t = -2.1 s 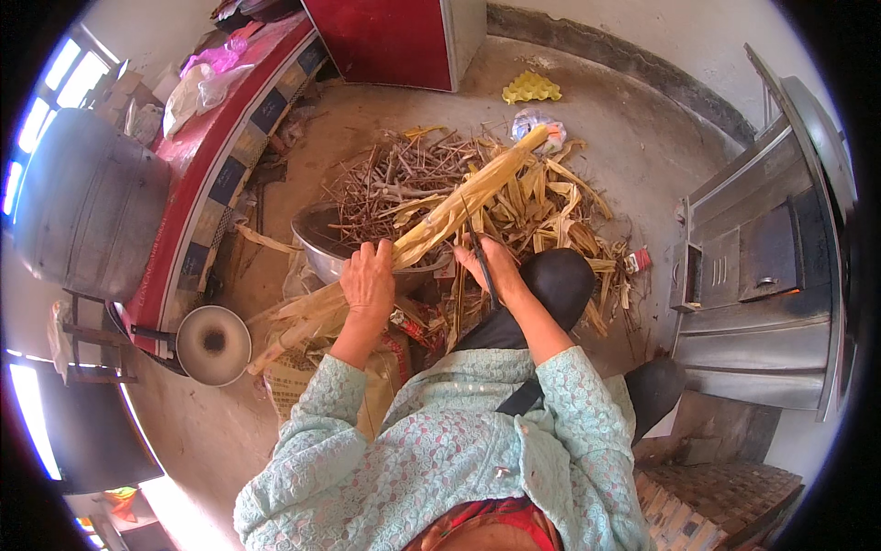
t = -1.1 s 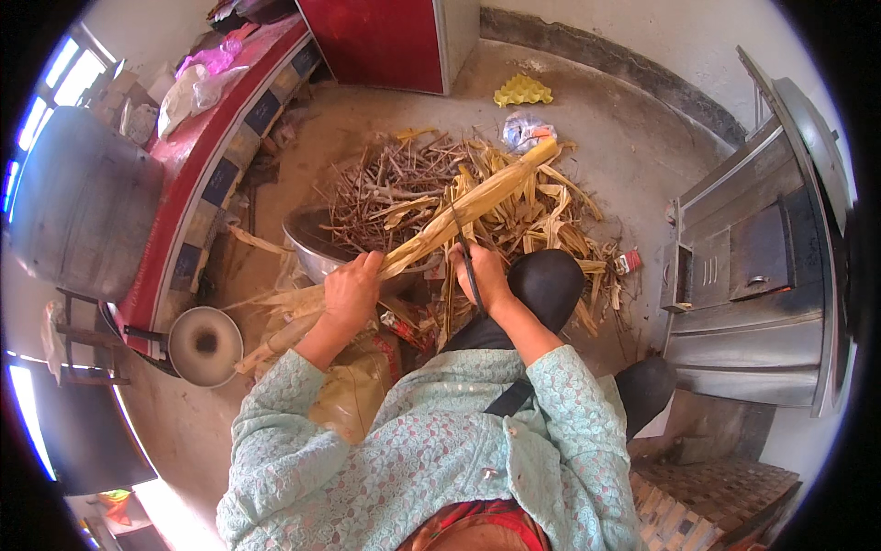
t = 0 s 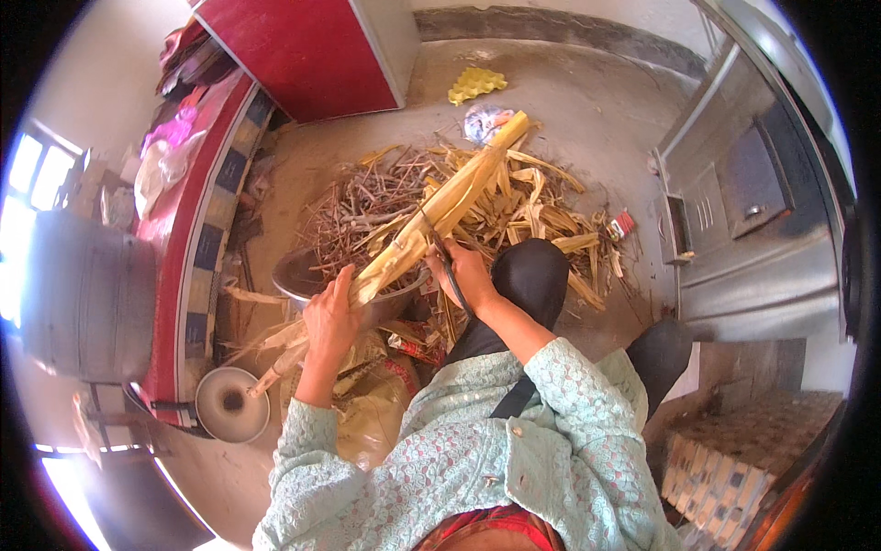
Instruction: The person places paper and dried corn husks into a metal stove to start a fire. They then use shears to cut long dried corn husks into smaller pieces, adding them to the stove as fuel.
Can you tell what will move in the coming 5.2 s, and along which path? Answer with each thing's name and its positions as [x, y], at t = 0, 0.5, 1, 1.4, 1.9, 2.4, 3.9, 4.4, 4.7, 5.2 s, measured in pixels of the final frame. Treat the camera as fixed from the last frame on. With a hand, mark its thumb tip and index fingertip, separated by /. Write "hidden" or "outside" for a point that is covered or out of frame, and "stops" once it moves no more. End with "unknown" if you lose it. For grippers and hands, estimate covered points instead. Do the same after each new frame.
dried corn stalk with husks: [420, 231] [417, 252] [401, 250] [395, 231] [430, 272] [417, 284] [429, 229] [433, 215] [435, 223] [436, 221]
black metal shears: [443, 256] [453, 259] [446, 260] [462, 244] [496, 252] [503, 241] [452, 275] [440, 276] [452, 283] [441, 282]
left hand: [366, 306]/[351, 272] [357, 309]/[359, 298] [335, 293]/[337, 280] [375, 289]/[360, 283] [396, 289]/[395, 297] [362, 354]/[354, 338] [387, 302]/[379, 272] [388, 306]/[378, 284] [393, 309]/[385, 286] [388, 315]/[381, 296]
right hand: [433, 257]/[437, 249] [434, 258]/[433, 255] [435, 264]/[436, 251] [438, 249]/[436, 246] [474, 220]/[475, 220] [486, 210]/[489, 213] [426, 271]/[428, 264] [427, 275]/[433, 269] [426, 280]/[423, 272] [422, 283]/[432, 285]

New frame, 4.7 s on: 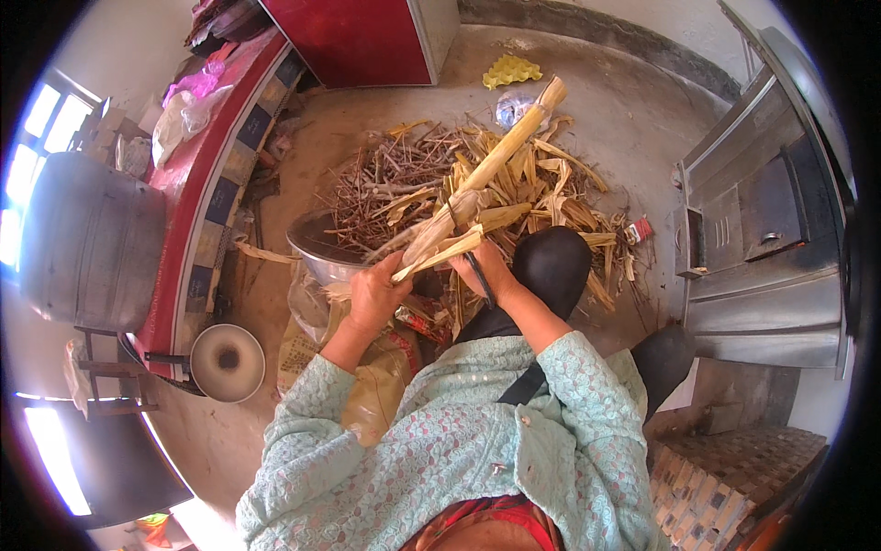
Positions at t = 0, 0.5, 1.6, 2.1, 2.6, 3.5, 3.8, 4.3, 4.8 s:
dried corn stalk with husks: [463, 197] [463, 195] [474, 212] hidden hidden hidden hidden hidden hidden
black metal shears: [472, 259] [460, 257] [553, 256] [664, 324] [690, 455] [686, 472] [684, 473] [680, 474] [684, 447]
left hand: [409, 278]/[403, 254] [402, 283]/[398, 264] [451, 234]/[433, 209] [470, 332]/[435, 294] [469, 298]/[452, 299] [504, 299]/[516, 287] [488, 323]/[495, 315] [457, 287]/[458, 271] [457, 265]/[458, 255]
right hand: [446, 253]/[444, 245] [442, 255]/[450, 259] [548, 240]/[539, 229] [697, 308]/[686, 284] [712, 441]/[714, 432] [703, 461]/[706, 449] [701, 463]/[705, 452] [697, 465]/[700, 458] [688, 433]/[694, 429]

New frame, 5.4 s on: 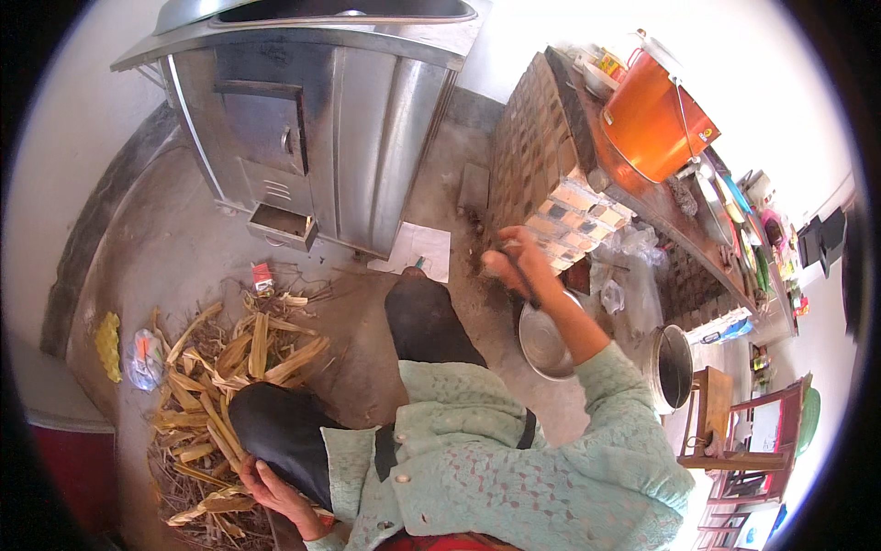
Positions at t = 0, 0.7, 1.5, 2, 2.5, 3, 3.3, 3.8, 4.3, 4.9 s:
black metal shears: [513, 264] [623, 162] hidden hidden hidden hidden hidden hidden hidden hidden
left hand: [259, 464]/[254, 456] [284, 451]/[273, 448] [293, 455]/[278, 450] [311, 445]/[291, 440] outside [388, 519]/[379, 515] [389, 519]/[380, 518] [379, 512]/[371, 510] [396, 493]/[384, 491] [369, 492]/[359, 487]
right hand: [491, 263]/[503, 235] [614, 159]/[620, 159] [519, 218]/[516, 197] [401, 291]/[387, 273] [407, 264]/[394, 250] [413, 257]/[400, 242] [420, 260]/[409, 244] [424, 260]/[412, 246] stops

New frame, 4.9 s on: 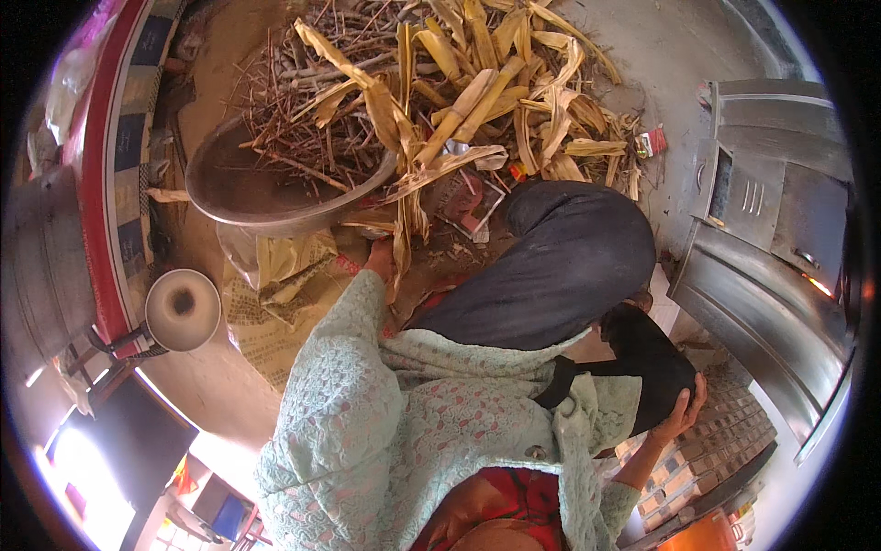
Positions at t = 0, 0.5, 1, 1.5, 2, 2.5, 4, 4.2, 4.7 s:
metal basin holding twigs: [285, 176] [285, 176] [285, 176] [280, 166] [249, 159] [236, 180] stops
long-handled fire shovel: hidden hidden hidden hidden [352, 200] [352, 200] hidden hidden [332, 256]
long dried corn leaf: [381, 113] [381, 113] [381, 113] [381, 113] [381, 113] [381, 113] [381, 113] [339, 111] [307, 181]
left hand: [399, 250]/[404, 237] [409, 233]/[413, 230] [380, 244]/[370, 226] [335, 214]/[317, 187] [234, 193]/[207, 160] [232, 213]/[205, 182] [388, 217]/[368, 210] [372, 230]/[352, 223] [352, 290]/[333, 268]

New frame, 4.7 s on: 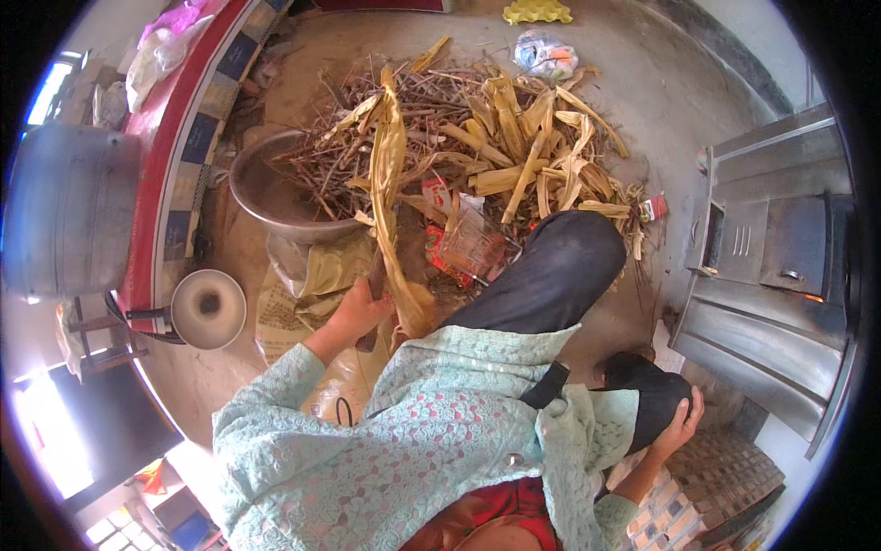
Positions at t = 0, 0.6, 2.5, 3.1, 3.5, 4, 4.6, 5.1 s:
long-handled fire shovel: [377, 269] [412, 223] hidden hidden [527, 157] [617, 231] [648, 207] [662, 197]
long dried corn leaf: [385, 186] [436, 199] [450, 139] [461, 157] [448, 138] stops
left hand: [388, 301]/[374, 283] [444, 252]/[422, 227] unknown
right hand: [686, 401]/[694, 388] [685, 400]/[692, 388] [514, 237]/[513, 236] [557, 215]/[552, 181] [682, 211]/[652, 165] [723, 248]/[688, 216] [736, 251]/[731, 231] [775, 267]/[779, 272]

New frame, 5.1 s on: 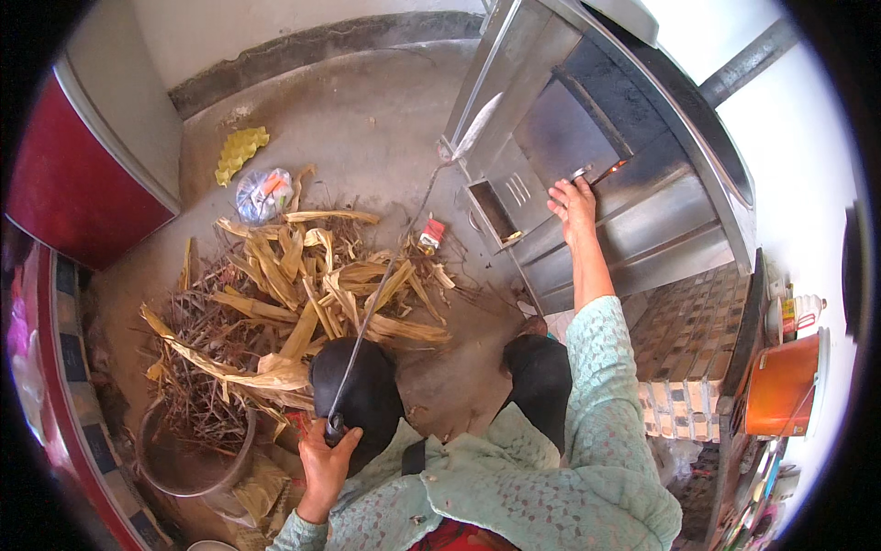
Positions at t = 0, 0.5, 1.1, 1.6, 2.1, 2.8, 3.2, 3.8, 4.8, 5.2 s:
long-handled fire shovel: [392, 264] [402, 271] [428, 287] [471, 195] [505, 184] [525, 194] [523, 198] [505, 199] [526, 176] [509, 231]
metal stove door: [567, 138] [540, 133] [476, 106] stops
left hand: [357, 431]/[343, 434] [358, 430]/[341, 436] [353, 415]/[338, 405] [425, 268]/[415, 268] [489, 253]/[479, 256] [510, 262]/[498, 265] [507, 264]/[492, 267] [494, 258]/[476, 257] [506, 246]/[494, 243] [469, 322]/[458, 308]
right hand: [560, 180]/[572, 174] [500, 198]/[521, 171] [544, 390]/[551, 357] [550, 404]/[552, 382] [550, 404]/[549, 384] [556, 408]/[557, 391] [557, 408]/[557, 391] [556, 407]/[556, 391] [556, 406]/[555, 388] [549, 399]/[548, 383]

